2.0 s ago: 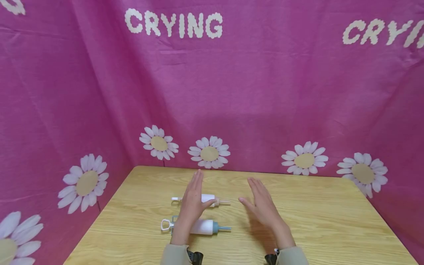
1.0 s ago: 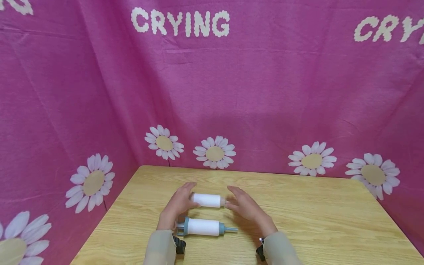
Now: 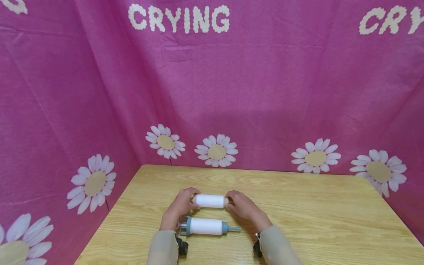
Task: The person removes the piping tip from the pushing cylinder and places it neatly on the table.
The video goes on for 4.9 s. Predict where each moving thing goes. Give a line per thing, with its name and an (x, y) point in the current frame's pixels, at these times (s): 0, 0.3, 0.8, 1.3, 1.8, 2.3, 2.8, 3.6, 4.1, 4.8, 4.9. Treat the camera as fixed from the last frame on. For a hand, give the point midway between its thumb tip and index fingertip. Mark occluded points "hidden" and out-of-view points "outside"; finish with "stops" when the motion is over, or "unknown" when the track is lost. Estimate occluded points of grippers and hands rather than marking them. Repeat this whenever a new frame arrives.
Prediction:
white and pink piping cylinder: (210, 201) (210, 199) (212, 195) (223, 195) (241, 198) (257, 203) (260, 206) (258, 207) stops
pink screw ring: (226, 202) (227, 200) (230, 195) (241, 196) (261, 200) (277, 206) (281, 208) (278, 208) stops
pink piping tip: hidden hidden (236, 196) (248, 196) (269, 200) (285, 207) (289, 209) hidden hidden (284, 211) (284, 211)
left hand: (204, 197) (204, 196) (206, 191) (215, 192) (232, 194) (245, 198) (249, 202) (247, 202) stops
right hand: (228, 200) (229, 198) (231, 193) (241, 193) (260, 197) (275, 202) (279, 204) (278, 205) (276, 207) stops

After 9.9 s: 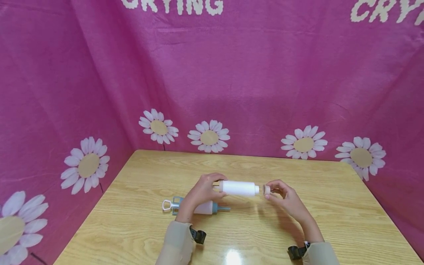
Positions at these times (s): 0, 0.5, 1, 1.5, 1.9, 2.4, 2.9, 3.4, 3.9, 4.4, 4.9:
pink screw ring: (267, 190) (268, 191) (269, 192) (268, 193) (268, 192) (267, 192) (259, 192) (254, 196) (252, 194) (251, 194) (251, 199)
pink piping tip: (274, 191) (276, 193) (277, 193) (276, 194) (275, 193) (275, 193) (267, 194) (261, 196) (258, 197) (257, 197) (256, 200)
left hand: (230, 186) (228, 187) (226, 189) (225, 190) (225, 189) (230, 181) (245, 187) (252, 193) (252, 192) (251, 191) (250, 196)
right hand: (266, 188) (267, 189) (269, 190) (267, 190) (267, 190) (266, 190) (259, 190) (254, 194) (260, 191) (261, 196) (259, 198)

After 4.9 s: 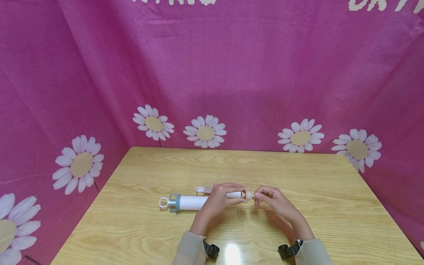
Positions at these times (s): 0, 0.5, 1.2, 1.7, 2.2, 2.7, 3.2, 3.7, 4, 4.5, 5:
pink screw ring: (248, 195) (249, 195) (252, 193) (259, 192) (272, 191) (284, 190) (293, 191) (289, 191) (290, 193) (293, 197) (294, 200)
pink piping tip: (253, 196) (244, 195) (243, 192) (241, 190) (245, 190) (250, 190) (256, 190) (257, 191) (257, 191) (258, 193) (264, 195)
left hand: (248, 192) (248, 191) (243, 188) (241, 187) (245, 187) (250, 187) (256, 187) (256, 187) (257, 188) (258, 190) (263, 192)
right hand: (256, 193) (250, 189) (251, 189) (259, 188) (271, 188) (284, 187) (291, 188) (288, 189) (289, 190) (289, 194) (290, 198)

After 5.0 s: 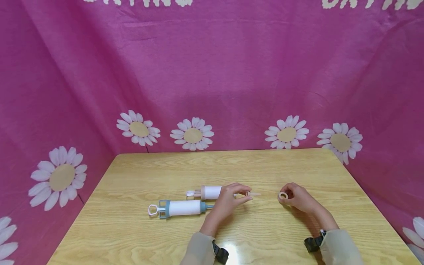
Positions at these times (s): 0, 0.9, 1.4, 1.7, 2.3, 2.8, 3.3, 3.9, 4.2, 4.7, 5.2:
left hand: (252, 190) (259, 194) (256, 194) (255, 194) (256, 195) (257, 189) (241, 187) (205, 192) (188, 196) (175, 201) (176, 207)
right hand: (279, 195) (279, 195) (279, 195) (279, 195) (280, 195) (280, 186) (266, 182) (235, 188) (218, 194) (205, 204) (205, 208)

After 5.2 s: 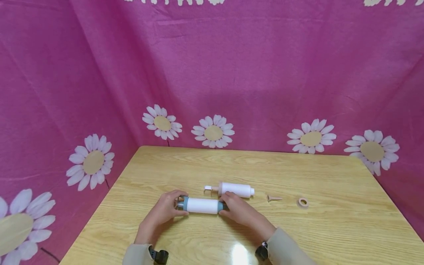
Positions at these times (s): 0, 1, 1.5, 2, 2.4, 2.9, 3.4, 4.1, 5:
white and blue piping syringe: (203, 205) (212, 200) (229, 201) (246, 201) (249, 202) (248, 202) (246, 202) stops
left hand: (193, 202) (199, 197) (215, 197) (229, 198) stops
right hand: (222, 205) (233, 199) (249, 201) (265, 202) (267, 202) (269, 202) (266, 202) stops

